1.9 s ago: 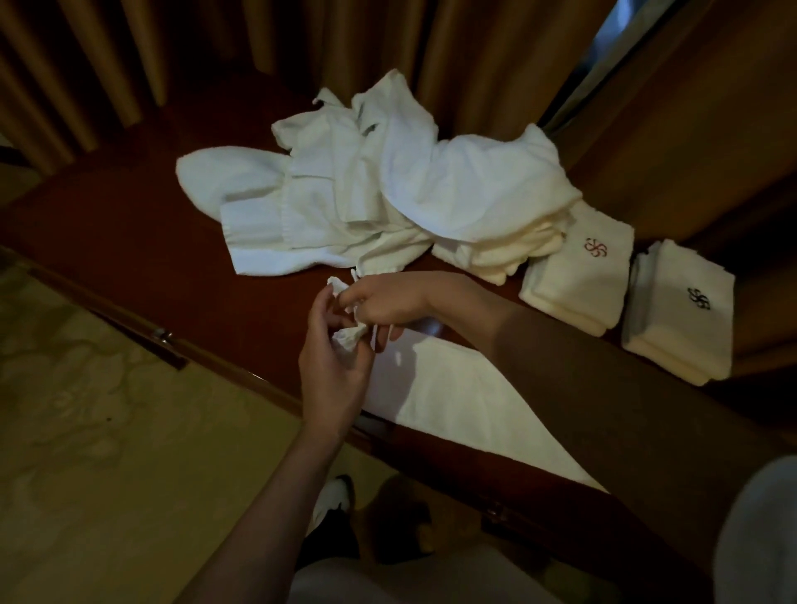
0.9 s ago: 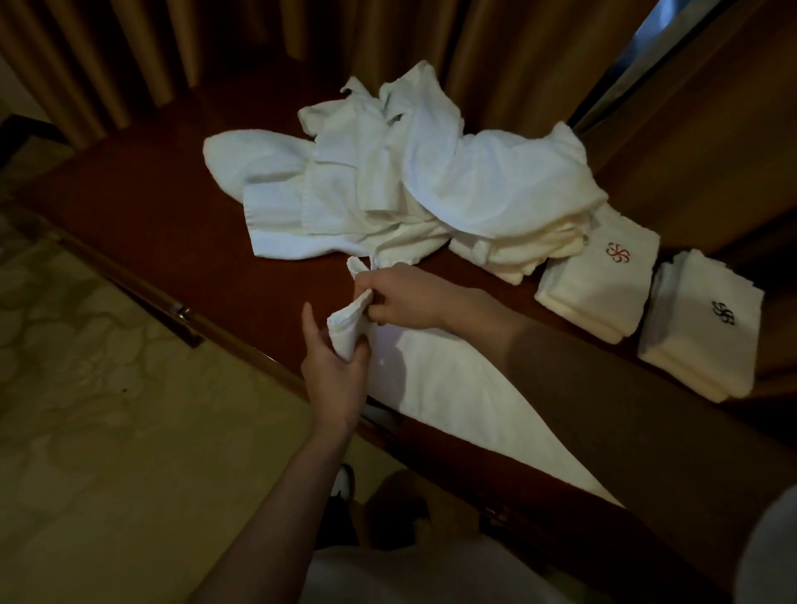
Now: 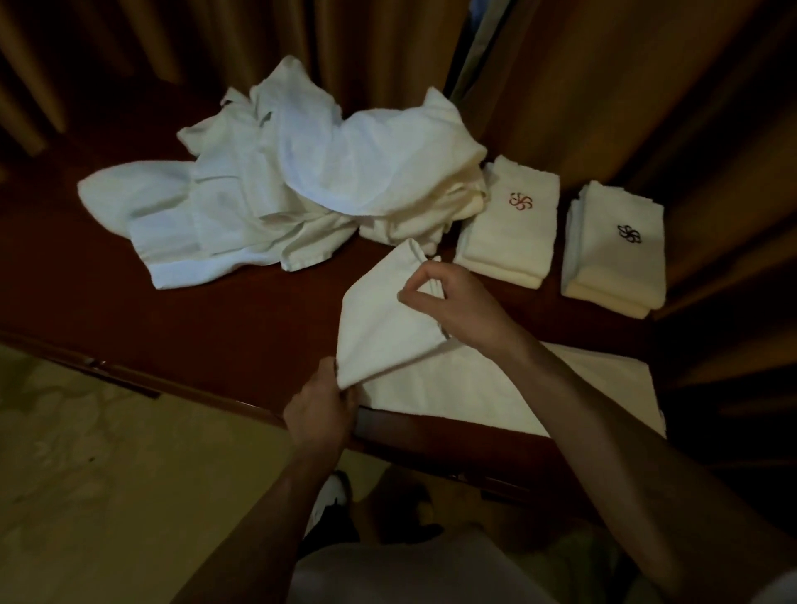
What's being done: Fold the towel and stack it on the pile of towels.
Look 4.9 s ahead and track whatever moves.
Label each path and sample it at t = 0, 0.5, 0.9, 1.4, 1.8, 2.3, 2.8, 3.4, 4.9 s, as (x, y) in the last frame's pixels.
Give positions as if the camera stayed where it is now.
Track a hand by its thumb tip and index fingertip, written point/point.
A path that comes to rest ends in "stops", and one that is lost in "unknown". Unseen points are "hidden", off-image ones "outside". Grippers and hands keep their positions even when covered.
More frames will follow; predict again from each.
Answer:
white towel with red flower emblem: (455, 374) (487, 372) (496, 380) (500, 382) (503, 384) (498, 387) (508, 389) (509, 391) (474, 371)
left hand: (351, 380)/(337, 369) (364, 393)/(338, 347) (371, 396)/(352, 347) (372, 400)/(357, 345) (381, 311)/(366, 304) (379, 307)/(373, 303) (374, 324)/(366, 305) (434, 361)/(416, 328) (467, 397)/(450, 351)
right hand: (397, 293)/(407, 298) (482, 359)/(514, 312) (497, 369)/(514, 337) (490, 373)/(516, 338) (488, 368)/(518, 344) (487, 367)/(509, 345) (487, 368)/(504, 346) (487, 378)/(493, 350) (519, 314)/(523, 283)

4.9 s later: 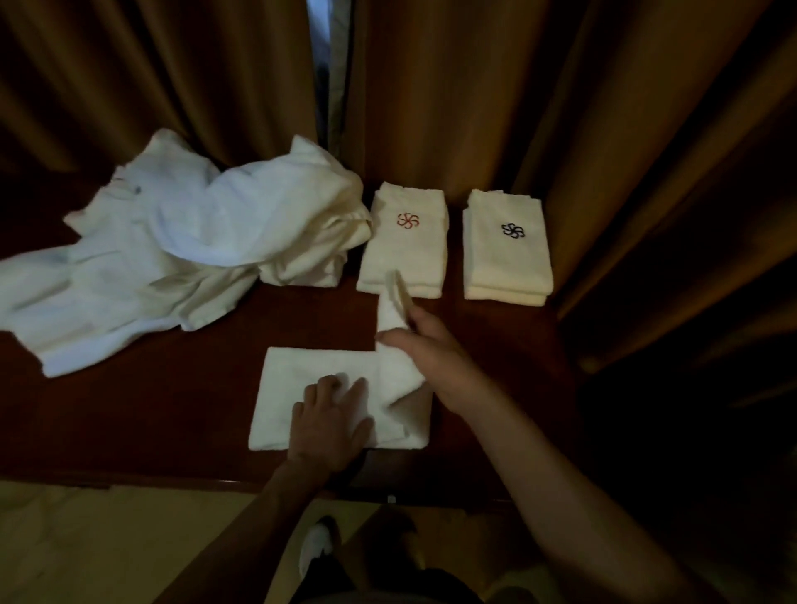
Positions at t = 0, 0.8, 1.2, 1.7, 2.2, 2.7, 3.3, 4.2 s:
white towel with red flower emblem: (367, 392) (315, 386) (326, 391) (328, 391) (328, 390) (325, 395) (372, 406) (420, 241)
left hand: (375, 418)/(356, 376) (253, 391)/(252, 403) (275, 365)/(252, 352) (250, 363)/(256, 367) (272, 347)/(270, 356) (270, 344)/(260, 357) (337, 366)/(316, 384) (399, 199)/(400, 211)
right hand: (379, 330)/(388, 299) (245, 364)/(252, 382) (348, 401)/(367, 374) (357, 388)/(385, 368) (350, 394)/(377, 364) (325, 372)/(352, 347) (380, 388)/(389, 386) (447, 219)/(446, 227)

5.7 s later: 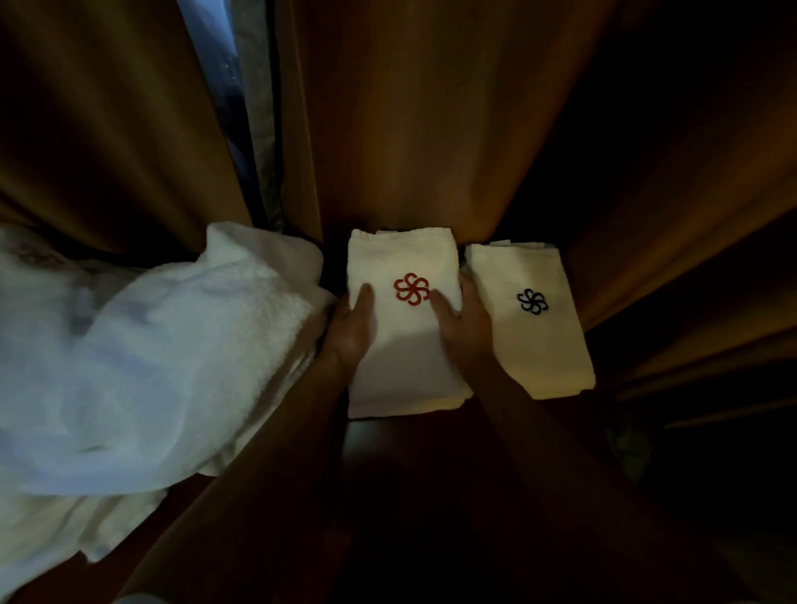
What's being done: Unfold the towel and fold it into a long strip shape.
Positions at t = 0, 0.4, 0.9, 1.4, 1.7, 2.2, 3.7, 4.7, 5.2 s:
white towel with purple flower emblem: hidden hidden hidden hidden hidden (193, 397) (201, 495) (151, 517) (100, 532)
large plain white towel: (143, 367) (143, 367) (170, 370) (130, 361) (148, 352) outside (14, 455) stops
left hand: (371, 285)/(372, 285) (376, 275)/(375, 283) (335, 345)/(351, 352) (160, 439)/(177, 454) (102, 526)/(119, 492) outside (125, 537)/(139, 505) (92, 511)/(144, 515) (36, 524)/(86, 506)
right hand: (433, 290)/(458, 270) (440, 288)/(456, 262) (348, 334)/(353, 302) (152, 365)/(161, 367) outside (105, 468)/(226, 363) (183, 461)/(279, 446) (147, 527)/(142, 470) (128, 601)/(152, 471)

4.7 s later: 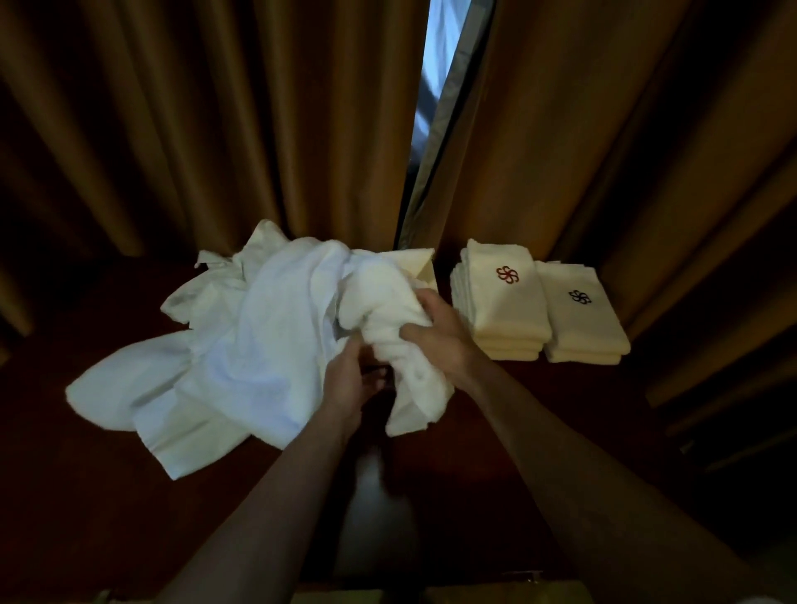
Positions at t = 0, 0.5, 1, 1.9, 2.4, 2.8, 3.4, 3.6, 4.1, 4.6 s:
white towel with purple flower emblem: (396, 336) (369, 342) (406, 386) (489, 503) (512, 487) (530, 486) (556, 500) (562, 488) (571, 502) (523, 490)
left hand: (364, 332)/(381, 347) (340, 332)/(362, 328) unknown
right hand: (403, 332)/(403, 302) (383, 377)/(395, 316) (462, 423)/(438, 381) (547, 471)/(560, 473) (595, 433)/(595, 443) (600, 473)/(612, 473) (621, 448)/(642, 463) (638, 412)/(625, 414) (581, 473)/(606, 380) (616, 460)/(639, 432)

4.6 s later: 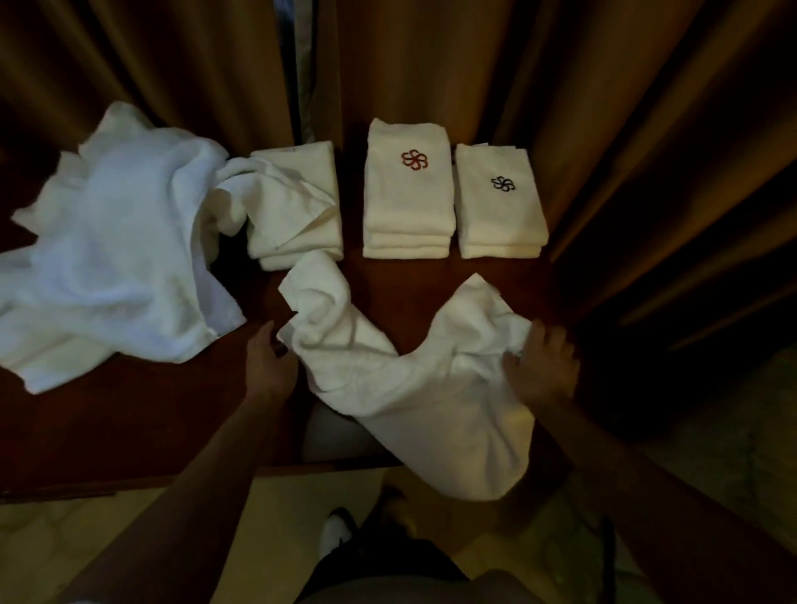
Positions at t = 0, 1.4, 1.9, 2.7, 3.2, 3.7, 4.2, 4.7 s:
white towel with purple flower emblem: (417, 386) (403, 397) (412, 388) (389, 392) (409, 381) (415, 392) (425, 390) (437, 385)
left hand: (297, 342)/(300, 331) (293, 360)/(280, 315) (297, 358)/(288, 347) (444, 345)/(413, 308) (491, 347)/(464, 293) (505, 367)/(477, 295) (497, 299)/(476, 278) (536, 286)/(535, 263)
right hand: (509, 353)/(538, 324) (437, 379)/(470, 346) (345, 424)/(356, 378) (466, 362)/(470, 343) (572, 345)/(562, 340) (581, 367)/(593, 388) (496, 400)/(495, 368) (477, 388)/(485, 341)

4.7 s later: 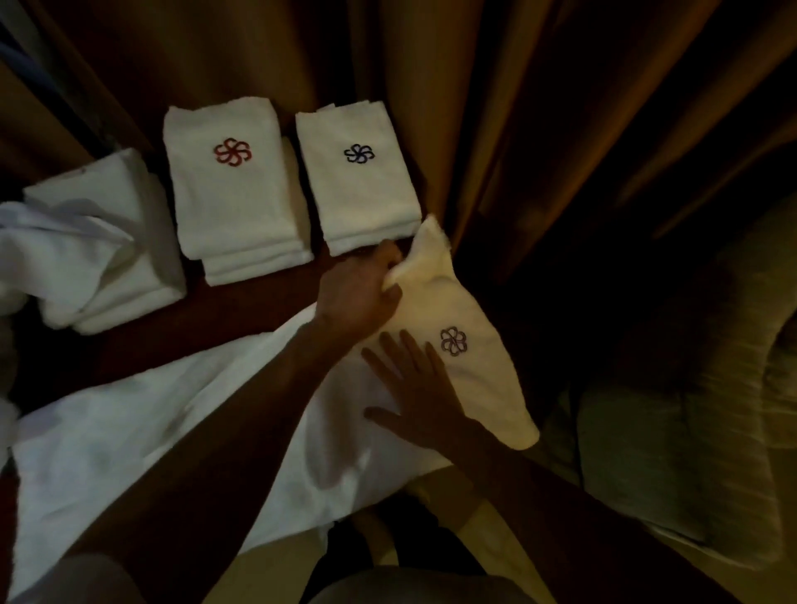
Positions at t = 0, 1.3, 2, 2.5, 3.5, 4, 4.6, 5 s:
white towel with purple flower emblem: (305, 430) (280, 426) (336, 423) (323, 421) (291, 443) (258, 445) (250, 443) (260, 438)
left hand: (399, 283)/(394, 254) (441, 295)/(396, 273) (429, 262)/(424, 241) (416, 268)/(415, 250) (313, 354)/(282, 325) (226, 395)/(175, 368) (309, 420)/(287, 377) (310, 427)/(288, 382)
right hand: (364, 412)/(369, 351) (422, 370)/(425, 337) (448, 318)/(457, 301) (451, 306)/(457, 307) (382, 365)/(387, 337) (330, 361)/(354, 310) (456, 337)/(440, 314) (461, 346)/(446, 318)

